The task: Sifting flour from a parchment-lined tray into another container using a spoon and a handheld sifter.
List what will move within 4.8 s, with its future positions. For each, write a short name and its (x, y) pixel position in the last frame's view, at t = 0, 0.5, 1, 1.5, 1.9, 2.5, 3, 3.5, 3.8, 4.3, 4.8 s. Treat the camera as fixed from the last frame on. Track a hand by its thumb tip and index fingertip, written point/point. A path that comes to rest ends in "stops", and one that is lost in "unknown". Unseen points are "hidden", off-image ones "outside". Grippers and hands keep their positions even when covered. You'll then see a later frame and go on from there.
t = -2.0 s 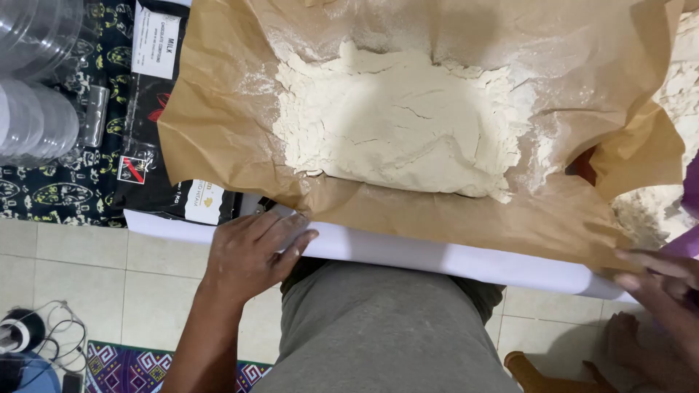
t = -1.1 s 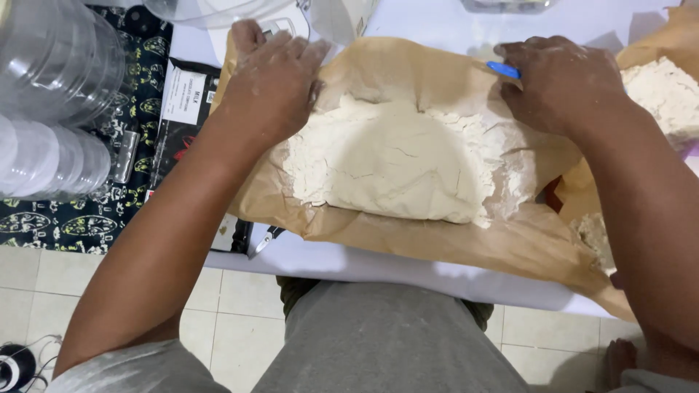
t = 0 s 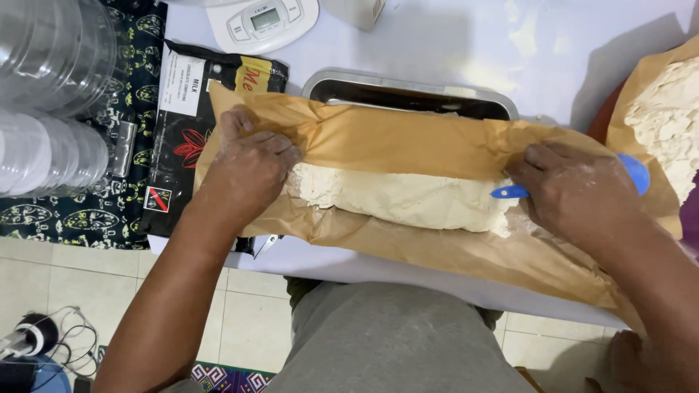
blue plastic spoon: (516, 191) (528, 180) (550, 74) (684, 78) outside (617, 227) (593, 219) (615, 225) (611, 218) (442, 168) (405, 163)
brown parchment sheet with flour mound: (400, 186) (400, 186) (410, 163) (419, 160) (419, 160) (407, 158) (403, 160) (397, 161) (397, 161) (376, 154) (373, 155)
left hand: (277, 160)/(290, 163) (262, 162)/(284, 141) (271, 67)/(282, 51) (380, 123)/(385, 93) (471, 287)/(477, 266) (503, 274)/(505, 285) (464, 301)/(459, 293) (458, 313)/(458, 303) (461, 306)/(447, 300) (484, 334)/(449, 306) (450, 298)/(451, 281)
right hand: (527, 189)/(515, 165) (523, 182)/(523, 163) (567, 82)/(562, 71) (655, 66)/(686, 35) (635, 209)/(687, 185) (593, 216)/(584, 216) (570, 215)/(578, 215) (571, 217)/(581, 236) (560, 200)/(560, 190) (440, 176)/(452, 124) (408, 173)/(428, 123)

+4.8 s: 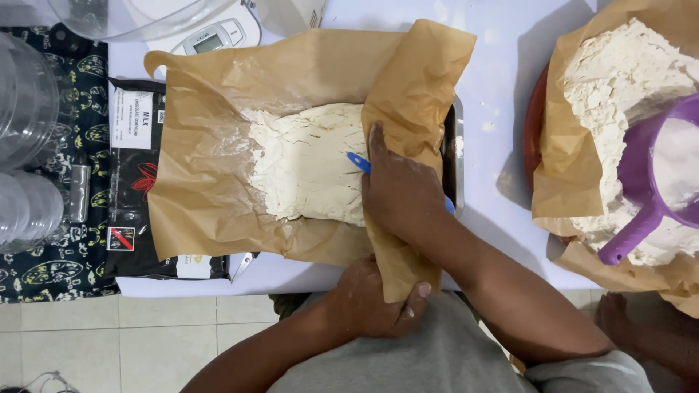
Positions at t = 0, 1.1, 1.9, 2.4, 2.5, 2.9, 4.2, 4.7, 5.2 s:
blue plastic spoon: (363, 165) (547, 152) (570, 330) (591, 327) (598, 313) (584, 270) (552, 248) (575, 234) (620, 326)
brown parchment sheet with flour mound: (333, 162) (357, 166) (355, 166) (355, 166) (355, 166) (356, 167) (384, 161) (363, 171) (361, 175)
left hand: (422, 287)/(422, 271) (400, 308)/(391, 272) (283, 256)/(293, 249) (224, 230)/(207, 238) (190, 214)/(139, 190) (187, 157)/(184, 170) (304, 163)/(317, 134) (169, 160)/(170, 153) (220, 225)/(204, 248)
right hand: (367, 174)/(378, 124) (527, 155)/(518, 160) (547, 337)/(509, 285) (521, 318)/(526, 267) (531, 299)/(540, 257) (537, 235)/(554, 211) (526, 229)/(519, 212) (544, 221)/(543, 187) (568, 292)/(565, 265)

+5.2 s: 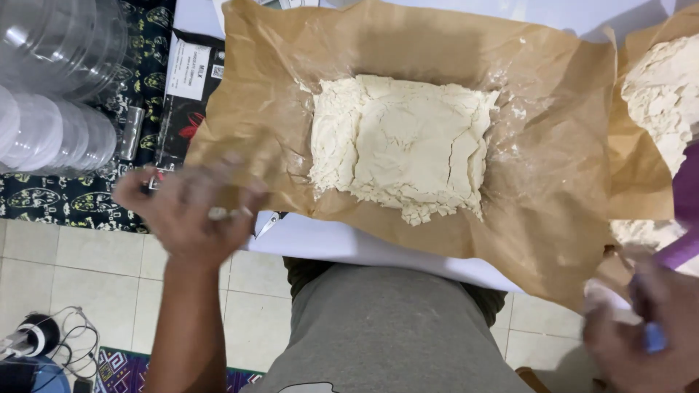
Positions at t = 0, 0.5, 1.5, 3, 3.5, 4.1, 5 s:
blue plastic spoon: (652, 333) (506, 264) (538, 170) (563, 216) (555, 257) (631, 163) (518, 111)
brown parchment sheet with flour mound: (401, 142) (401, 142) (404, 125) (399, 131) (399, 134) (400, 133) (399, 139)
left hand: (258, 169)/(241, 188) (289, 200)/(297, 195) (301, 144)/(305, 130) (293, 174)/(287, 173) (285, 196)/(278, 197) (320, 213)/(312, 190) (290, 87)/(292, 72)
right hand: (599, 291)/(600, 265) (522, 252)/(496, 229) (516, 171)/(519, 171) (532, 211)/(524, 197) (533, 259)/(528, 239) (551, 146)/(536, 122) (500, 116)/(512, 100)

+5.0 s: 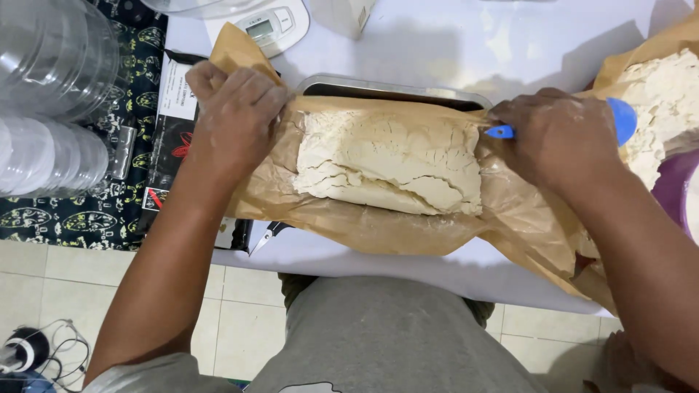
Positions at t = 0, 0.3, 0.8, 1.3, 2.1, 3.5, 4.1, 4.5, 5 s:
blue plastic spoon: (503, 132) (423, 118) (422, 97) (428, 110) (432, 141) (441, 168) (437, 165) (433, 165) (440, 167)
left hand: (283, 109)/(285, 96) (289, 123)/(288, 118) (296, 136)/(297, 141) (359, 217)/(364, 227) (383, 157)/(396, 149) (382, 153)/(385, 155) (382, 148)/(380, 151) (380, 142)/(379, 148) (373, 139)/(376, 148)
right hand: (487, 137)/(497, 121) (415, 128)/(414, 98) (409, 102)/(405, 90) (424, 105)/(411, 88) (422, 139)/(413, 136) (432, 163)/(427, 151) (433, 162)/(433, 151) (436, 163)/(433, 147) (438, 172)/(437, 133)

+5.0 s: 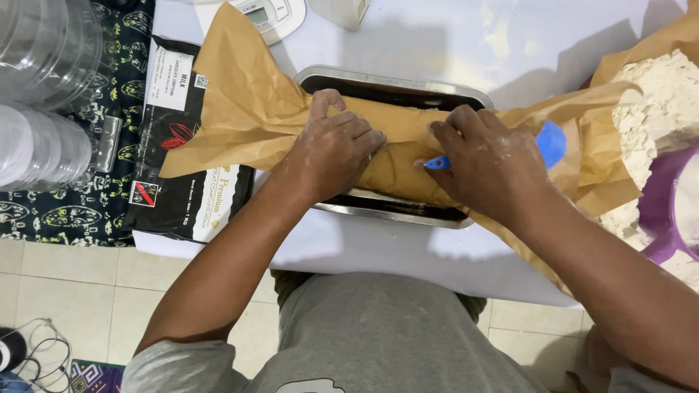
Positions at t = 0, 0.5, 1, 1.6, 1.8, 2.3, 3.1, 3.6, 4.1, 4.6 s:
blue plastic spoon: (440, 164) (538, 151) (532, 139) (529, 134) (529, 134) (475, 181) (537, 244) (530, 282) (572, 239) (514, 105)
brown parchment sheet with flour mound: (398, 150) (400, 151) (399, 151) (400, 151) (399, 151) (403, 150) (392, 160) (391, 167) (395, 168) (391, 153)
left hand: (375, 135)/(376, 144) (379, 140)/(367, 141) (379, 144)/(367, 136) (375, 144)/(371, 139) (375, 144)/(372, 139) (369, 170)/(363, 128) (275, 216)/(283, 205) (263, 235)/(272, 230) (297, 192)/(300, 167) (313, 83)/(305, 75)
right hand: (438, 169)/(438, 129) (451, 156)/(444, 151) (447, 152)/(445, 151) (444, 150)/(448, 153) (443, 149)/(448, 152) (453, 182)/(466, 148) (513, 247)/(522, 222) (524, 287)/(526, 290) (537, 230)/(532, 205) (503, 111)/(515, 94)

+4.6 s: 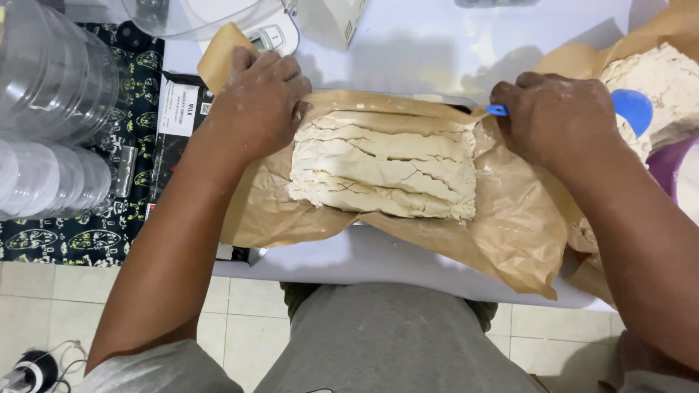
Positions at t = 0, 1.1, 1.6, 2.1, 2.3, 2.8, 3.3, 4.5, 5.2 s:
blue plastic spoon: (499, 110) (498, 269) (502, 292) (573, 305) (547, 284) (432, 185) (422, 189) (397, 186) (412, 204)
left hand: (305, 104)/(298, 98) (373, 230)/(368, 238) (369, 251)/(366, 266) (385, 298)/(394, 294) (364, 296)/(374, 290) (351, 286)/(359, 276) (358, 263)/(367, 258) (357, 267)/(367, 259) (349, 267)/(356, 261)
right hand: (488, 117)/(500, 99) (471, 269)/(483, 222) (491, 282)/(477, 250) (628, 307)/(596, 237) (610, 275)/(570, 225) (457, 218)/(443, 197) (431, 222)/(431, 216) (406, 221)/(396, 206) (428, 247)/(424, 234)

